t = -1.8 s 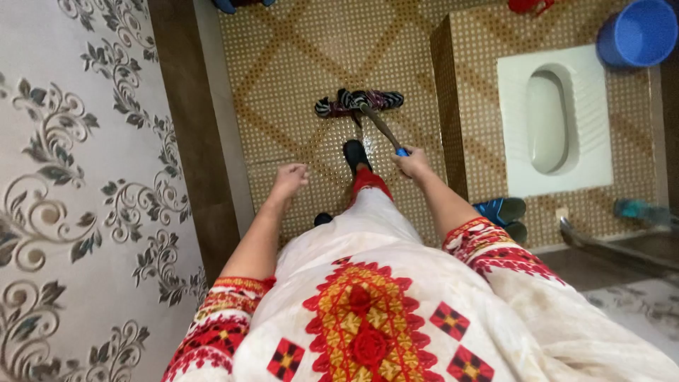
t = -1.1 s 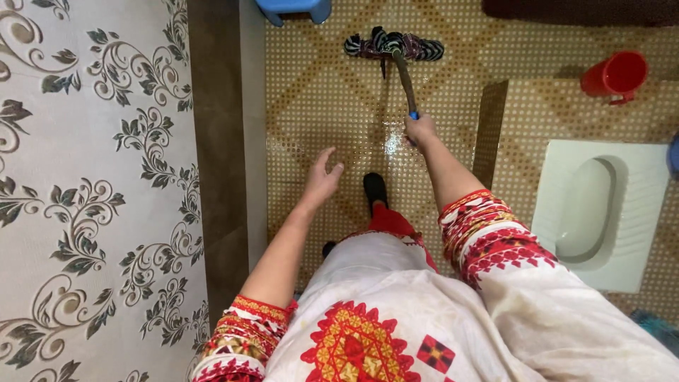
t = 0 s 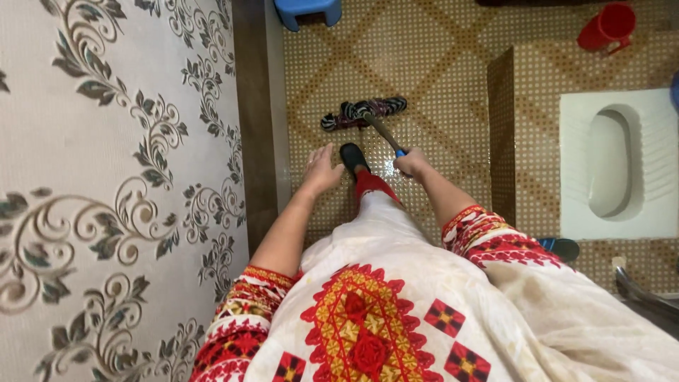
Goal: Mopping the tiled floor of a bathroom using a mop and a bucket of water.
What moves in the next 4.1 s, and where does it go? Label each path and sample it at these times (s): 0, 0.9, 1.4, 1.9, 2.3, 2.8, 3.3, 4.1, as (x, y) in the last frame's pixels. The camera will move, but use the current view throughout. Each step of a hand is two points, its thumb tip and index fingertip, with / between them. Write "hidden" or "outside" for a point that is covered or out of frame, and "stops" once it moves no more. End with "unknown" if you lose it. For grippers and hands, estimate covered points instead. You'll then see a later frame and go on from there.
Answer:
mop with striped cloth head and blue grip: (371, 120) (339, 32) (401, 106) (446, 55) outside outside outside outside
left hand: (343, 168)/(328, 142) (316, 100)/(306, 81) (365, 139)/(367, 111) (383, 96)/(382, 75) (397, 36)/(390, 26) (375, 26)/(372, 19) outside outside
right hand: (394, 164)/(394, 156) (369, 70)/(371, 73) (425, 157)/(424, 159) (447, 105)/(444, 110) (471, 42)/(469, 53) (450, 26)/(447, 30) (510, 4)/(507, 8) outside

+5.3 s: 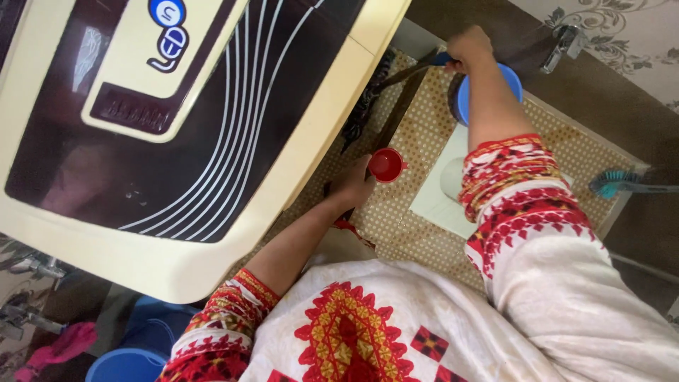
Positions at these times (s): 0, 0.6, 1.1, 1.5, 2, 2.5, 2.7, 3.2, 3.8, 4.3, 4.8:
mop with striped cloth head and blue grip: (380, 85) (378, 84) (365, 121) (324, 199) (325, 252) (328, 273) (335, 275) (331, 268) (270, 369) outside (213, 366)
left hand: (375, 177)/(369, 153) (378, 179)/(372, 154) (362, 201)/(361, 175) (315, 239)/(317, 214) (302, 274)/(298, 249) (317, 286)/(313, 265) (336, 291)/(333, 273) (290, 322)/(285, 305) outside/(279, 371) outside outside
right hand: (450, 46)/(456, 52) (426, 56)/(431, 56) (414, 95)/(412, 101) (378, 184)/(373, 185) (374, 250)/(373, 247) (360, 269)/(361, 271) (379, 274)/(380, 273) (364, 276)/(370, 279) (321, 366)/(324, 365) outside (268, 375)/(266, 361)

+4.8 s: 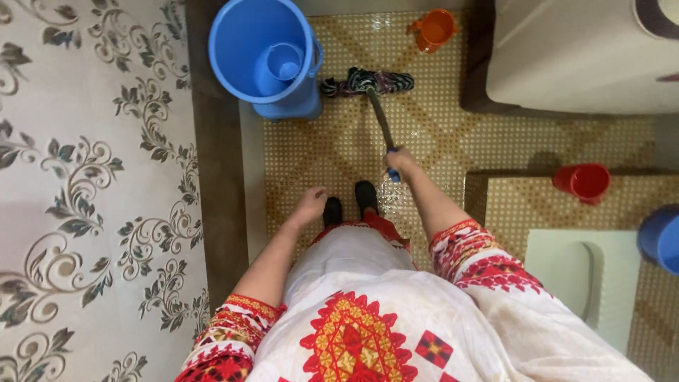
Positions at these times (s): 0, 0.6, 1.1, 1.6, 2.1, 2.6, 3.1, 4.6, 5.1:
mop with striped cloth head and blue grip: (372, 95) (355, 79) (312, 82) (306, 126) (303, 115) (300, 118) (305, 113) (297, 157) (258, 150)
large blue bucket with a blue mug inside: (265, 53) (265, 53) (265, 53) (265, 53) (265, 53) (296, 80) (369, 100) (383, 57) (383, 57)
blue plastic stool: (292, 109) (292, 109) (292, 109) (292, 109) (292, 109) (313, 118) (331, 126) (345, 95) (345, 95)
left hand: (326, 193)/(325, 188) (336, 133)/(333, 130) (320, 112)/(329, 107) (301, 128)/(309, 118) (295, 117)/(300, 120) (291, 117)/(294, 124) (296, 97)/(295, 98) (287, 172)/(279, 167) (268, 183)/(252, 164)
right hand: (388, 155)/(390, 148) (359, 62)/(376, 48) (288, 111)/(288, 100) (329, 101)/(327, 97) (324, 85)/(325, 83) (337, 81)/(336, 81) (367, 132)/(367, 130) (295, 166)/(289, 172) (278, 162)/(281, 168)

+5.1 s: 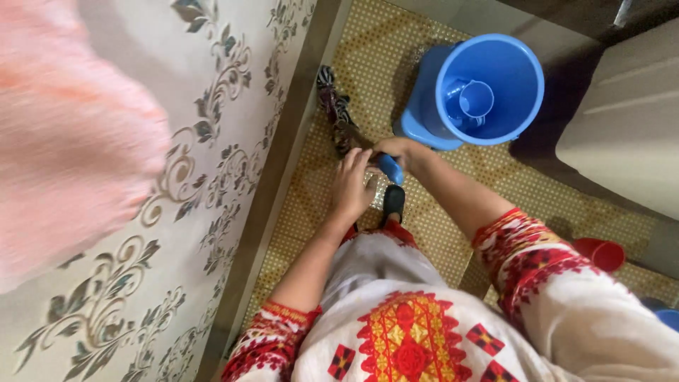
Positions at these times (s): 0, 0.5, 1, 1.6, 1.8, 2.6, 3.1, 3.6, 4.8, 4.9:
mop with striped cloth head and blue grip: (350, 133) (374, 118) (384, 92) (380, 51) (373, 50) (387, 57) (386, 14) outside outside outside
left hand: (375, 174)/(367, 149) (363, 155)/(352, 139) (381, 110)/(367, 99) (412, 54)/(402, 37) (392, 67)/(378, 52) (407, 82)/(399, 71) (392, 75)/(388, 70) (362, 73)/(367, 71) (411, 63)/(413, 57) (407, 60)/(411, 53)
right hand: (365, 153)/(365, 159) (404, 152)/(403, 148) (417, 93)/(421, 91) (432, 42)/(431, 45) (432, 43)/(432, 44) (474, 58)/(457, 48) (446, 22)/(451, 21) outside (457, 27)/(460, 33) (447, 46)/(449, 43)

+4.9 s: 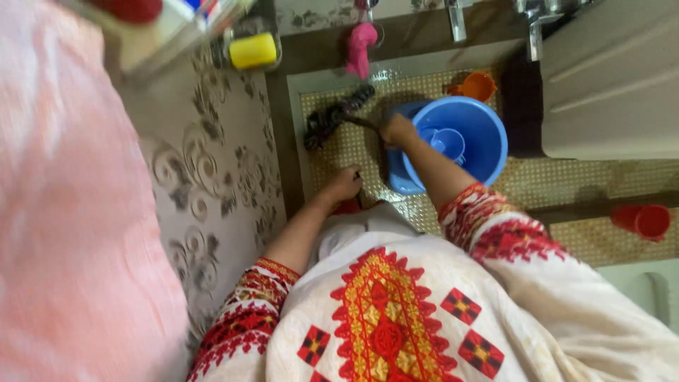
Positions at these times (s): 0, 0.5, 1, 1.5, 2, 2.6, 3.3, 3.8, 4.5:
mop with striped cloth head and blue grip: (348, 118) (347, 129) (366, 190) (344, 254) (339, 235) (360, 203) (331, 224) (319, 241) (397, 264)
left hand: (364, 184)/(364, 173) (390, 185)/(392, 162) (401, 244)/(402, 214) (403, 278)/(381, 246) (391, 276)/(376, 247) (406, 242)/(391, 216) (362, 215)/(352, 199) (321, 257)/(313, 240) (419, 290)/(418, 274)
right hand: (391, 144)/(392, 139) (389, 172)/(391, 167) (397, 228)/(401, 226) (385, 272)/(382, 258) (387, 243)/(386, 236) (410, 207)/(408, 211) (356, 217)/(359, 220) (363, 233)/(363, 222) (447, 264)/(452, 261)

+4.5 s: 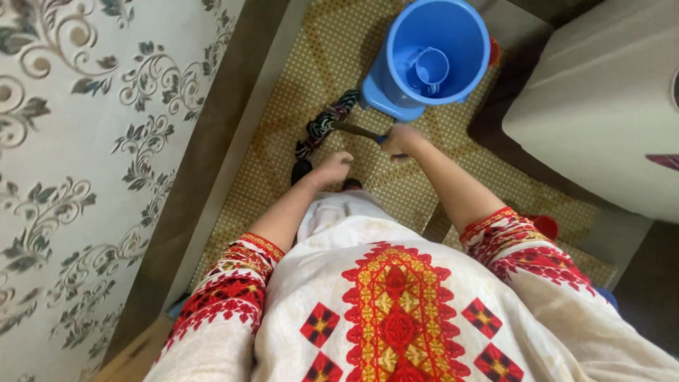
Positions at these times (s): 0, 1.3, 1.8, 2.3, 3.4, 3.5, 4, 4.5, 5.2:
mop with striped cloth head and blue grip: (342, 126) (289, 91) (298, 88) (294, 9) outside outside outside outside outside
left hand: (345, 166)/(352, 157) (304, 125)/(307, 112) (302, 106)/(306, 88) (297, 83)/(299, 63) (296, 24)/(299, 20) (295, 24)/(298, 22) (311, 18)/(319, 7) (305, 3)/outside outside
right hand: (384, 148)/(389, 153) (366, 101)/(356, 101) (310, 97)/(313, 99) outside/(322, 2) outside/(358, 1) (345, 15)/(345, 18) outside outside outside/(370, 2)

